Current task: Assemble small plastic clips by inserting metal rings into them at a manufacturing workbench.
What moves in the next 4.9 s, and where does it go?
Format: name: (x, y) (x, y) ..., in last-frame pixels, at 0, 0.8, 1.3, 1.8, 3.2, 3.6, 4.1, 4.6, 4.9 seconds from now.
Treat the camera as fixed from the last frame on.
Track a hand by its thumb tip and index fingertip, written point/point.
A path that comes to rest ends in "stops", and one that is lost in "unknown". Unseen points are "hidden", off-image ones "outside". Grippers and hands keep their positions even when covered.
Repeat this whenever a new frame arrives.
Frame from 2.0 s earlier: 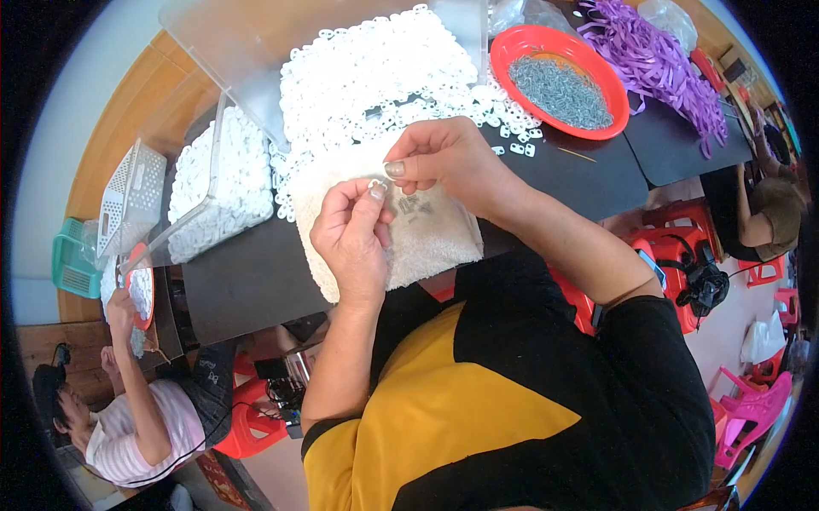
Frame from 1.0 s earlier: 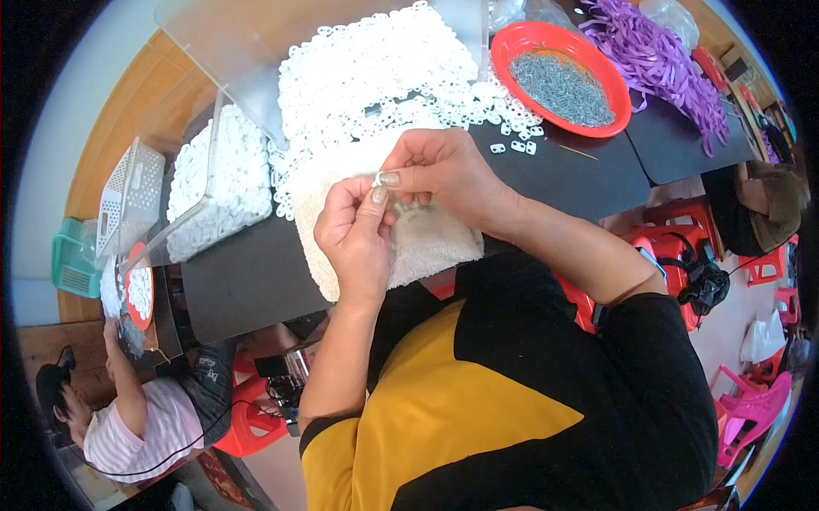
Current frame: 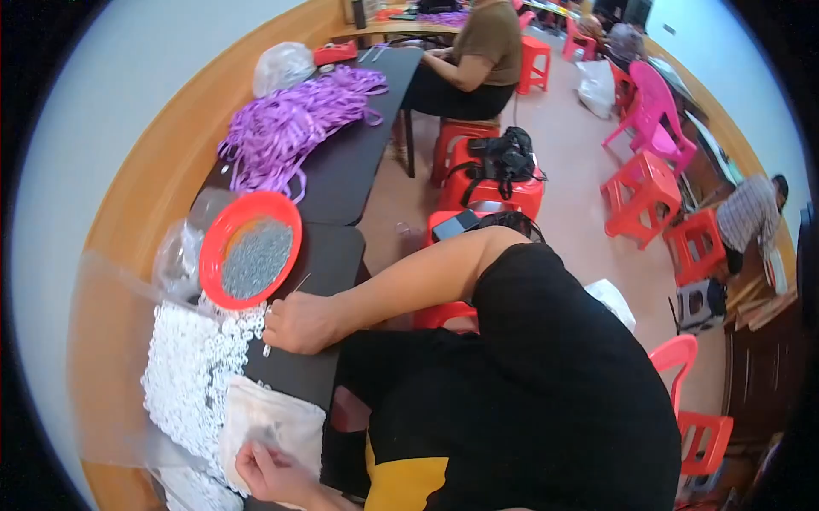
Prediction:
left hand: (251, 446)/(251, 444) (257, 439)/(259, 438) (281, 444)/(281, 444) (275, 439)/(276, 439) (269, 439)/(267, 440) (268, 438)/(267, 440) (269, 441)/(266, 443) (272, 447)/(272, 446) (277, 442)/(274, 444)
right hand: (285, 344)/(285, 334) (291, 335)/(287, 324) (291, 330)/(296, 315) (284, 323)/(290, 312) (276, 335)/(278, 323) (280, 343)/(276, 333) (282, 338)/(279, 330) (281, 337)/(281, 330) (286, 325)/(287, 318)

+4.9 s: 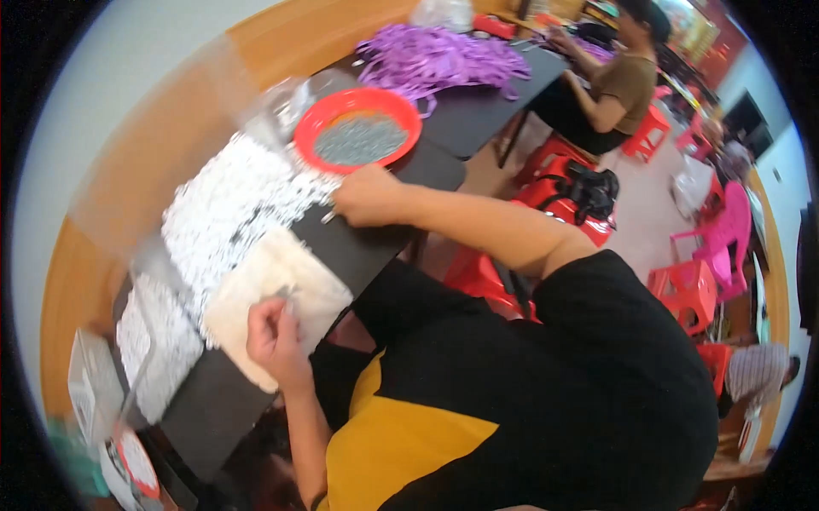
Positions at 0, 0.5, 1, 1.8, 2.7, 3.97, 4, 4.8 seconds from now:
white plastic clip half: hidden (313, 253) (281, 279) (257, 268) (248, 252) (254, 260) (252, 245) hidden
left hand: (284, 309)/(281, 309) (290, 305)/(287, 299) (282, 287)/(281, 282) (261, 274)/(267, 277) (246, 270)/(247, 271) (261, 275)/(247, 275) (259, 277)/(245, 277) (224, 272)/(222, 273)
right hand: (351, 214)/(356, 209) (313, 249)/(333, 258) (281, 274)/(303, 286) (263, 263)/(265, 261) (246, 237)/(254, 248) (257, 251)/(261, 254) (258, 239)/(261, 242) (324, 224)/(321, 221)

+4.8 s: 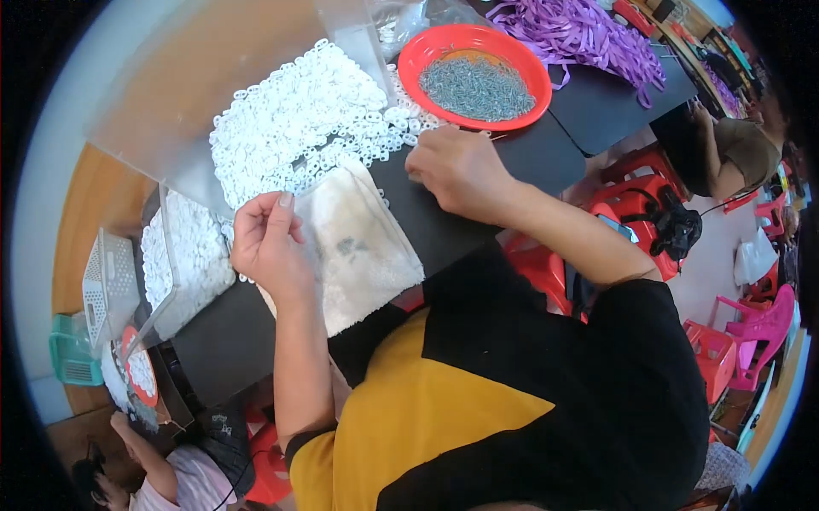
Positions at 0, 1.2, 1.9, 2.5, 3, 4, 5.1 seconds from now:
white plastic clip half: hidden hidden hidden (391, 268) (275, 277) (308, 238) (302, 221)
left hand: (281, 197)/(278, 198) (308, 256)/(295, 252) (322, 266)/(316, 266) (383, 279)/(393, 273) (265, 284)/(274, 277) (294, 235)/(301, 232) (296, 221)/(298, 209)
right hand: (421, 169)/(418, 165) (413, 224)/(396, 206) (452, 261)/(430, 230) (413, 273)/(401, 265) (323, 247)/(318, 248) (310, 227)/(306, 216) (313, 203)/(314, 199)

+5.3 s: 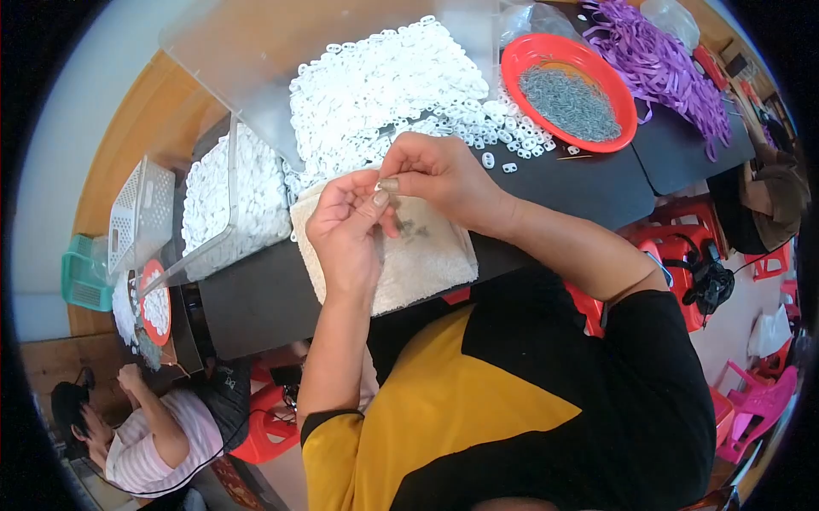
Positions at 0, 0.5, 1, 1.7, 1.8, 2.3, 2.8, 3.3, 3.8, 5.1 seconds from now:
small metal ring: (381, 184) (385, 183) (386, 183) (388, 190) (386, 191) (384, 189) (389, 193) (387, 191) (392, 195) (394, 198)
left hand: (379, 190)/(377, 176) (384, 190)/(388, 184) (374, 190)/(378, 190) (382, 196)/(382, 198) (382, 198)/(382, 201) (374, 192)/(379, 197) (382, 195)/(388, 202) (380, 194)/(386, 201) (387, 197)/(390, 205) (391, 201)/(391, 210)
right hand: (392, 185)/(394, 181) (393, 183)/(397, 182) (399, 183)/(398, 177) (400, 190)/(400, 184) (397, 193)/(399, 187) (405, 184)/(398, 174) (403, 199)/(396, 185) (411, 191)/(396, 180) (408, 208)/(408, 188) (414, 205)/(402, 189)

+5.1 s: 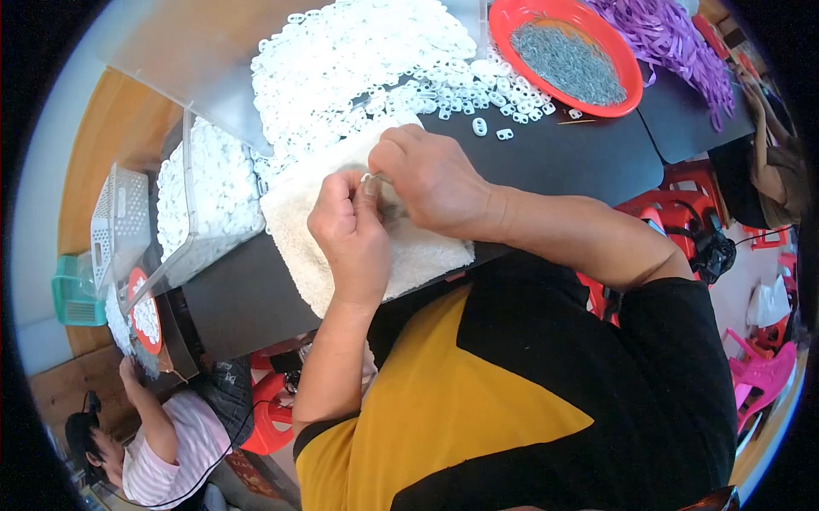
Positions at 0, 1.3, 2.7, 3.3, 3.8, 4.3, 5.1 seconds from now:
white plastic clip half: (480, 126) hidden (381, 162) (376, 164) (372, 171) hidden hidden
right hand: (397, 182)/(381, 166) (494, 118)/(482, 110) (388, 162)/(394, 165) (389, 166)/(389, 170) (385, 172)/(384, 180) (438, 146)/(445, 137) (482, 154)/(478, 141)

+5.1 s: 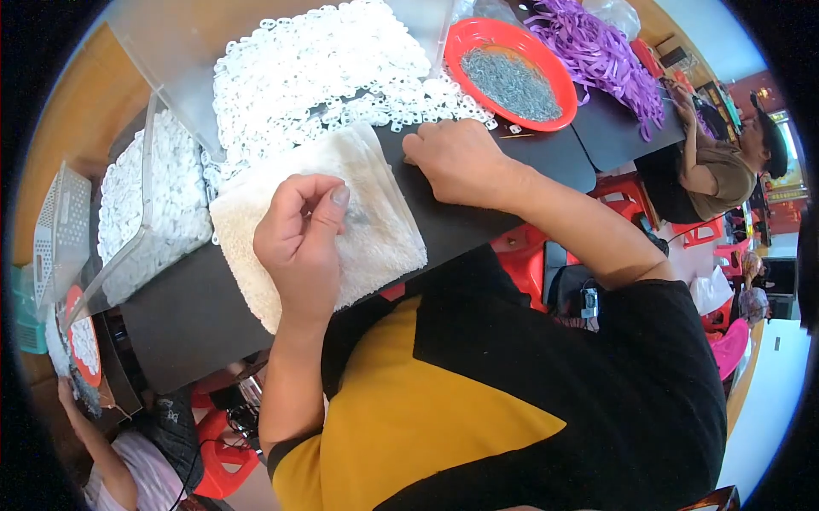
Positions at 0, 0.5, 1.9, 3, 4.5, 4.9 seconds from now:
left hand: (338, 190)/(336, 189) (336, 189)/(335, 189) (96, 228)/(73, 215) (391, 230)/(389, 219) (307, 262)/(299, 258) (290, 232)/(293, 232)
right hand: (426, 168)/(423, 156) (426, 157)/(428, 150) (502, 151)/(504, 145) (464, 233)/(465, 220) (325, 208)/(325, 203) (316, 217)/(317, 209)

